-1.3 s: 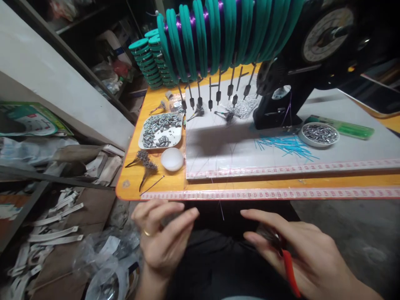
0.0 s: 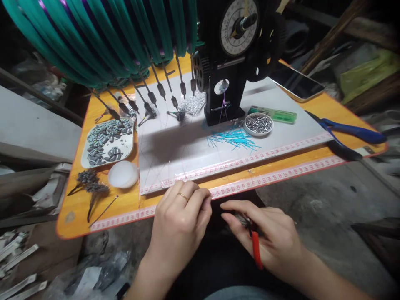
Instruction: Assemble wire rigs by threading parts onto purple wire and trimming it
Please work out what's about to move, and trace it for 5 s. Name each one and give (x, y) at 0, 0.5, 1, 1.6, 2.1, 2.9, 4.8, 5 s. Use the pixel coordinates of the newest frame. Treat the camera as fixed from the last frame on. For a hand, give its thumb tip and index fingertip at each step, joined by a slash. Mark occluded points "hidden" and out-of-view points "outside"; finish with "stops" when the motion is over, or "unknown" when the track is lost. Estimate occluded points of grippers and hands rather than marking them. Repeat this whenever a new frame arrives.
red-handled scissors: (254, 236) (232, 234) (229, 238) (241, 248) (227, 247) (238, 250) (129, 299) outside
thin purple wire: (211, 197) (208, 196) (205, 197) (201, 204) (203, 218) hidden hidden hidden
thin purple wire: hidden hidden hidden hidden hidden hidden outside (126, 283)
left hand: (206, 198)/(209, 199) (201, 202)/(206, 197) (194, 204)/(200, 200) (193, 207)/(198, 208) (191, 218)/(197, 223) (129, 238)/(137, 236) (95, 291)/outside outside/(67, 283)
right hand: (230, 216)/(222, 209) (228, 220)/(214, 196) (234, 226)/(214, 197) (208, 273)/(215, 229) (196, 265)/(212, 247) (208, 255)/(212, 235) outside (142, 299)/outside

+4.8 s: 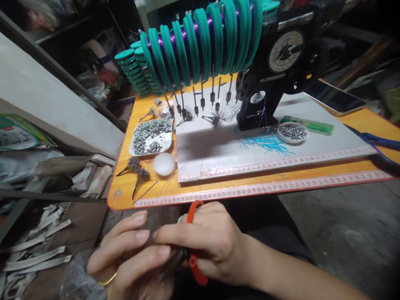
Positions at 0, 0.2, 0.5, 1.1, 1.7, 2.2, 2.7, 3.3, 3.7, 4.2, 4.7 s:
red-handled scissors: (190, 248) (235, 257) (282, 234) (277, 221) (281, 235) (262, 231) (261, 231) (268, 232) (260, 238) (259, 242) (274, 242)
thin purple wire: (154, 238) (192, 233) (247, 211) (237, 198) (243, 194) (239, 190) (238, 191) (238, 191) (242, 207) (239, 211) hidden
left hand: (170, 233)/(162, 247) (198, 258)/(172, 211) (237, 213)/(248, 209) (226, 204)/(233, 202) (238, 190)/(240, 191) (234, 194)/(239, 188) (228, 195)/(235, 195) (228, 193)/(233, 195) (230, 207)/(239, 210) (227, 209)/(235, 213) (202, 231)/(204, 236)
right hand: (175, 246)/(153, 243) (204, 246)/(194, 244) (251, 211)/(250, 214) (249, 205)/(239, 199) (260, 225)/(249, 200) (255, 219)/(244, 194) (274, 221)/(246, 195) (260, 221)/(246, 193) (231, 243)/(241, 235) (231, 246)/(240, 240) (241, 239)/(241, 230)

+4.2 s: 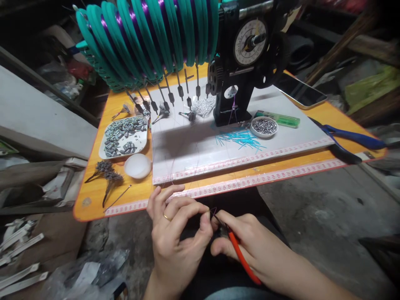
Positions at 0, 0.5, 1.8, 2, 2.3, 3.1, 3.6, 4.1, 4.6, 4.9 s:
red-handled scissors: (233, 238) (245, 237) (244, 235) (244, 237) (244, 237) (267, 232) (257, 217) (259, 214) (248, 221) (241, 221)
thin purple wire: hidden hidden (162, 194) (159, 192) (158, 190) (226, 217) (225, 198) (223, 191) (219, 185) (213, 186)
left hand: (200, 209)/(206, 213) (167, 239)/(171, 243) (155, 196)/(154, 190) (155, 195)/(155, 190) (154, 192)/(153, 191) (220, 220)/(235, 218) (217, 204)/(223, 205) (212, 192)/(217, 194) (214, 189)/(218, 190) (207, 194)/(210, 185)
right hand: (206, 246)/(215, 239) (213, 239)/(216, 228) (219, 225)/(213, 223) (218, 226)/(213, 224) (219, 226)/(214, 224) (225, 224)/(221, 229) (235, 204)/(227, 207) (235, 200)/(228, 198) (232, 208)/(222, 185) (239, 209)/(224, 188)

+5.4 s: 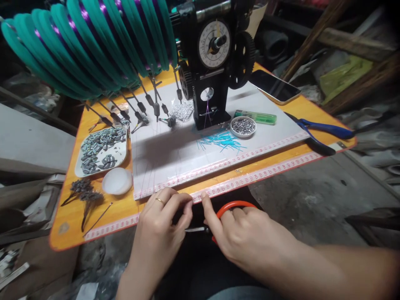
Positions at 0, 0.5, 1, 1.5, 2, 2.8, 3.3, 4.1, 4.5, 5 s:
red-handled scissors: (212, 230) (215, 226) (222, 233) (220, 241) (221, 240) (227, 234) (223, 238) (214, 222) (210, 222) (229, 233)
thin purple wire: (196, 197) (198, 197) (198, 197) (198, 214) (198, 215) hidden hidden hidden hidden hidden
thin purple wire: hidden hidden hidden hidden hidden (135, 219) (137, 203) (178, 225) (171, 229) (200, 231)
left hand: (187, 204)/(191, 203) (187, 205)/(194, 202) (188, 203)/(193, 204) (187, 216)/(192, 219) (187, 218)/(195, 220) (125, 228)/(128, 221) (135, 205)/(133, 201) (168, 232)/(173, 233) (148, 238)/(159, 241) (184, 232)/(206, 219)
right hand: (226, 222)/(203, 198) (225, 225)/(203, 198) (212, 228)/(206, 199) (194, 256)/(205, 239) (198, 246)/(209, 248) (203, 235)/(198, 214) (201, 239)/(194, 218) (179, 217)/(182, 221) (175, 219)/(181, 223) (194, 231)/(198, 242)

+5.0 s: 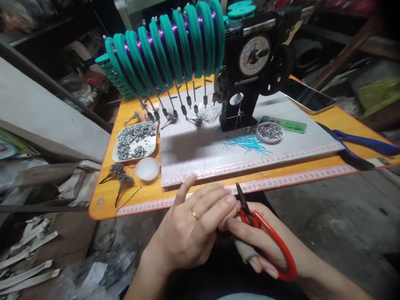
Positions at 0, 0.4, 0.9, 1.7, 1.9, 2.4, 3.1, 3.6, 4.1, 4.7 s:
red-handled scissors: (255, 225) (281, 231) (262, 221) (260, 230) (253, 226) (238, 230) (240, 231) (239, 232) (246, 238) (245, 238)
thin purple wire: (227, 218) (238, 220) (230, 199) (226, 196) (224, 192) (218, 193) (219, 193) (219, 192) (223, 197) (226, 208)
left hand: (212, 217)/(237, 206) (226, 220)/(235, 205) (220, 201)/(225, 203) (217, 193)/(220, 193) (217, 193)/(220, 194) (207, 196)/(212, 195) (210, 194)/(211, 197) (211, 195)/(213, 196) (211, 200)/(218, 201) (214, 207)/(223, 209)
right hand: (222, 217)/(221, 231) (243, 222)/(246, 230) (240, 208)/(231, 204) (240, 219)/(229, 199) (240, 215)/(229, 192) (245, 222)/(225, 195) (255, 225)/(228, 196) (251, 224)/(228, 196) (220, 242)/(231, 227) (217, 242)/(230, 240)

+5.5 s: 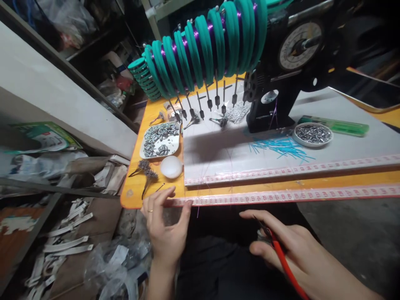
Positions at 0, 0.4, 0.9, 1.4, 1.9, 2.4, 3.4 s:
red-handled scissors: (276, 245) (281, 250) (307, 252) (297, 241) (295, 244) (277, 239) (276, 252)
thin purple wire: hidden (184, 191) (254, 212) (257, 208) (256, 199) (245, 196) (252, 205)
left hand: (183, 201)/(174, 189) (179, 191)/(182, 192) (241, 219)/(260, 223) (248, 211)/(257, 209) (249, 200)/(253, 203) (238, 202)/(243, 191) (239, 206)/(248, 212)
right hand: (250, 238)/(240, 220) (251, 241)/(242, 223) (266, 224)/(256, 210) (269, 220)/(261, 212) (273, 227)/(260, 201) (276, 226)/(257, 200) (244, 258)/(252, 237)

